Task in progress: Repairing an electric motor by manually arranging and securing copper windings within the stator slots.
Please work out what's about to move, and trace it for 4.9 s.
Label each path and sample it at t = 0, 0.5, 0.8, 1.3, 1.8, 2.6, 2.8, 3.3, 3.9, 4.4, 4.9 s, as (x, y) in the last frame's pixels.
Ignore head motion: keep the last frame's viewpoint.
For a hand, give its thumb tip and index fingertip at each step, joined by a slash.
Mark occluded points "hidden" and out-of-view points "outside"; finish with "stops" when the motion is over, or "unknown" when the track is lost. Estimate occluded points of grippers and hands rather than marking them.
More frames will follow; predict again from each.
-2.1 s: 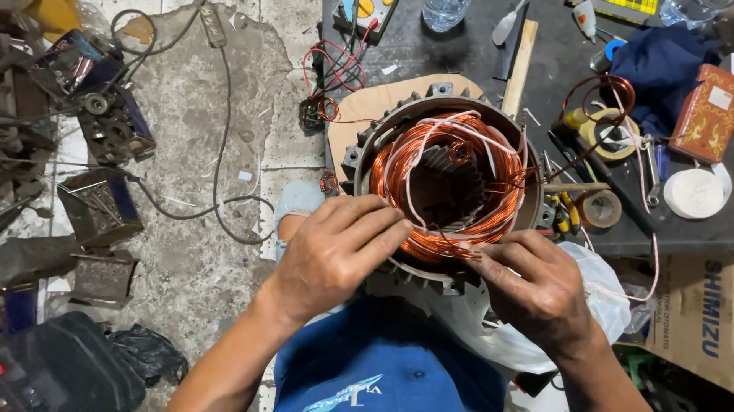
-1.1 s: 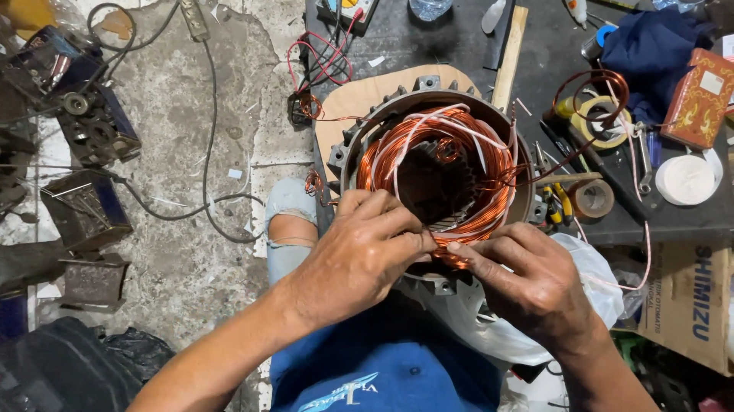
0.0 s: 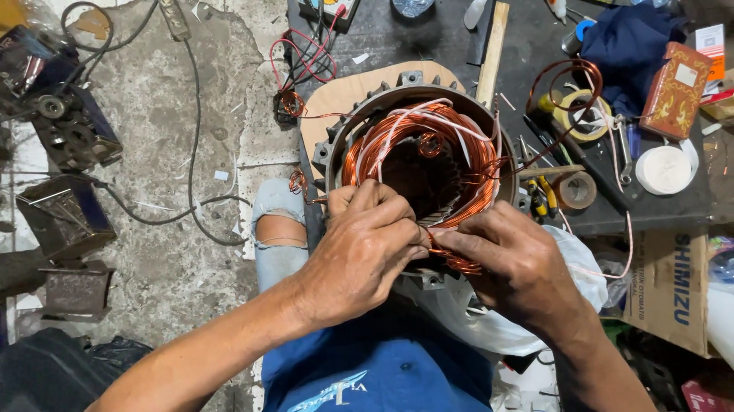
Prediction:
copper wire lead: (432, 239) (434, 242) (427, 238) (426, 238) (426, 238) (430, 237) (429, 235) (439, 235) (458, 241) (470, 236) (474, 240)
left hand: (416, 247)/(408, 253) (423, 246)/(417, 245) (419, 242)/(412, 240) (417, 247)/(419, 238) (420, 240)/(412, 240) (411, 256)/(419, 238) (424, 256)/(435, 229) (429, 251)/(448, 225) (436, 252)/(448, 239) (441, 245)/(449, 241) (438, 246)/(443, 245)
right hand: (455, 259)/(434, 237) (453, 261)/(441, 238) (452, 253)/(443, 233) (453, 261)/(439, 240) (446, 245)/(436, 236) (450, 256)/(443, 235) (450, 251)/(436, 229) (462, 248)/(454, 234) (471, 253)/(473, 243) (605, 219)/(607, 212) (550, 216)/(552, 211)

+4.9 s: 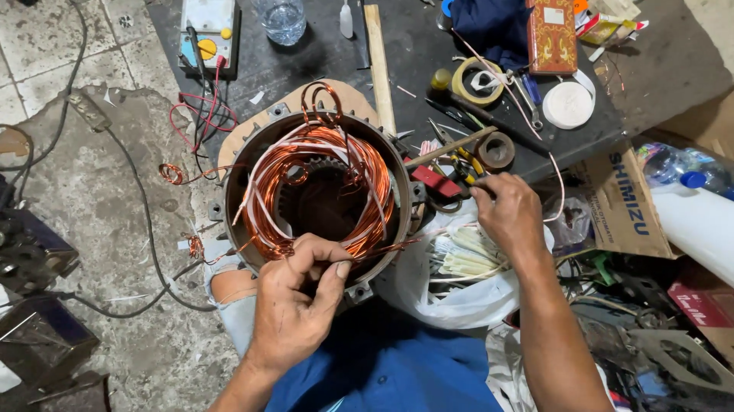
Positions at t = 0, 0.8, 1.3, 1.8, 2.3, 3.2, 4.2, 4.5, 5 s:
red utility knife: (436, 181) (438, 178) (496, 265) (449, 288) (445, 321) (336, 301) (332, 299) (355, 350) (341, 328)
copper wire lead: (376, 252) (373, 244) (377, 244) (375, 256) (384, 247) (379, 254) (377, 268) (381, 272) (382, 274)
left hand: (344, 269)/(348, 267) (343, 260)/(351, 255) (346, 266)/(354, 259) (348, 269)/(356, 264) (353, 266)/(357, 265) (348, 271)/(357, 269) (345, 284)/(349, 278) (349, 287)/(356, 279) (352, 284)/(359, 279)
right hand: (477, 192)/(479, 186) (447, 191)/(451, 177) (458, 244)/(449, 243) (400, 236)/(402, 230) (427, 296)/(422, 249) (366, 282)/(367, 251) (364, 293)/(368, 258) (408, 287)/(385, 296) (384, 293)/(376, 270)

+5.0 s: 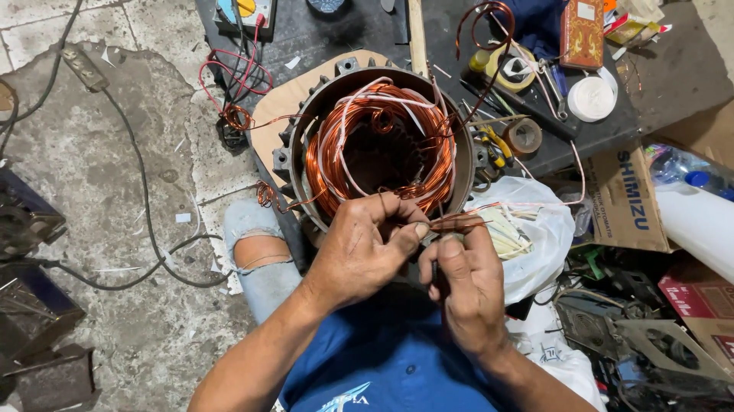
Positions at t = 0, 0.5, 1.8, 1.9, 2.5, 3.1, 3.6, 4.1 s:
red utility knife: (437, 254) (424, 237) (426, 229) (442, 267) (428, 236) (429, 234) (483, 242) (482, 228)
copper wire lead: (445, 224) (442, 221) (442, 221) (441, 221) (443, 219) (445, 218) (440, 216) (432, 215)
right hand: (448, 242)/(433, 223) (427, 244)/(431, 220) (437, 236)/(425, 220) (452, 231)/(428, 221) (435, 239)/(428, 217) (438, 238)/(427, 216) (471, 208)/(458, 211) (459, 196)/(451, 200)

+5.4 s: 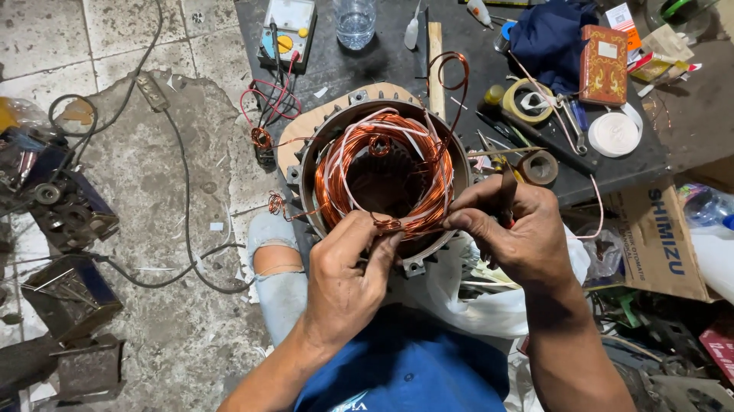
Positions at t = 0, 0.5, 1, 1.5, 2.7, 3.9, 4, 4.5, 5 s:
red utility knife: (505, 215) (529, 210) (424, 267) (403, 271) (500, 303) (472, 332) (449, 319) (513, 302) (410, 269)
copper wire lead: (422, 232) (426, 254) (429, 262) (430, 264) (433, 261) (434, 250) (434, 250) (434, 253) (430, 260)
left hand: (394, 238)/(397, 237) (390, 260)/(400, 255) (397, 263)/(400, 263) (391, 268)/(397, 263) (402, 268)/(403, 269) (408, 258)/(406, 257) (409, 258)/(406, 255) (402, 260)/(405, 258) (398, 265)/(400, 267)
right hand: (457, 219)/(458, 212) (511, 170)/(515, 144) (429, 292)/(439, 240) (397, 281)/(413, 257) (552, 255)/(537, 243) (481, 290)/(467, 265) (452, 278)/(432, 253) (565, 244)/(548, 237) (408, 283)/(417, 255)

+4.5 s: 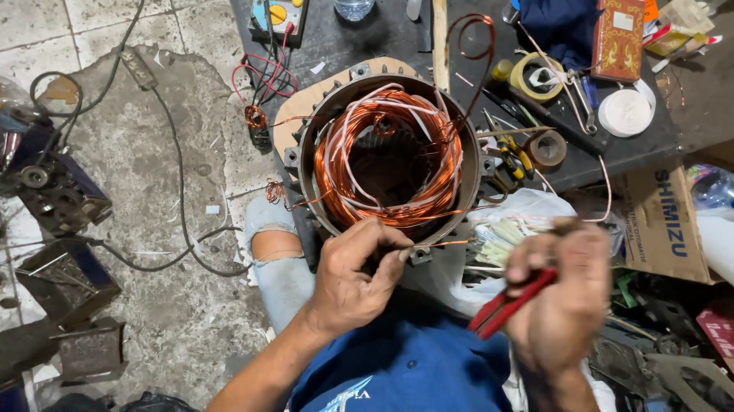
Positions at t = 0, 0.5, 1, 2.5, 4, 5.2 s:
red utility knife: (522, 295) (413, 260) (581, 266) (498, 268) (417, 257) (415, 260)
right hand: (579, 235)/(560, 227) (411, 275)/(420, 245) (660, 226)/(629, 216) (457, 252)/(459, 248) (412, 271)/(423, 247) (413, 276)/(423, 248)

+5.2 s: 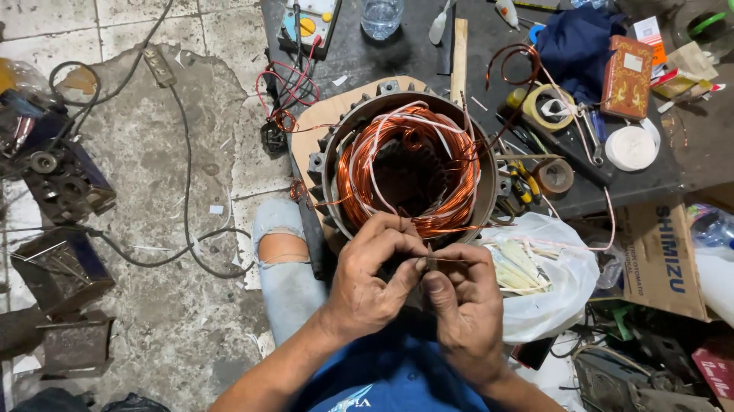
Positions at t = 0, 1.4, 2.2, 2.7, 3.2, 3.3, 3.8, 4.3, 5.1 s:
red utility knife: (430, 263) (559, 317) (467, 343) (484, 331) (464, 303) (468, 294) (456, 295) (501, 301) (434, 284)
right hand: (428, 279)/(438, 253) (637, 305)/(622, 268) (436, 322)/(443, 303) (442, 306)/(451, 296) (454, 294)/(452, 276) (454, 289)/(460, 277) (446, 295)/(452, 288) (453, 273)/(461, 271) (419, 294)/(438, 246)

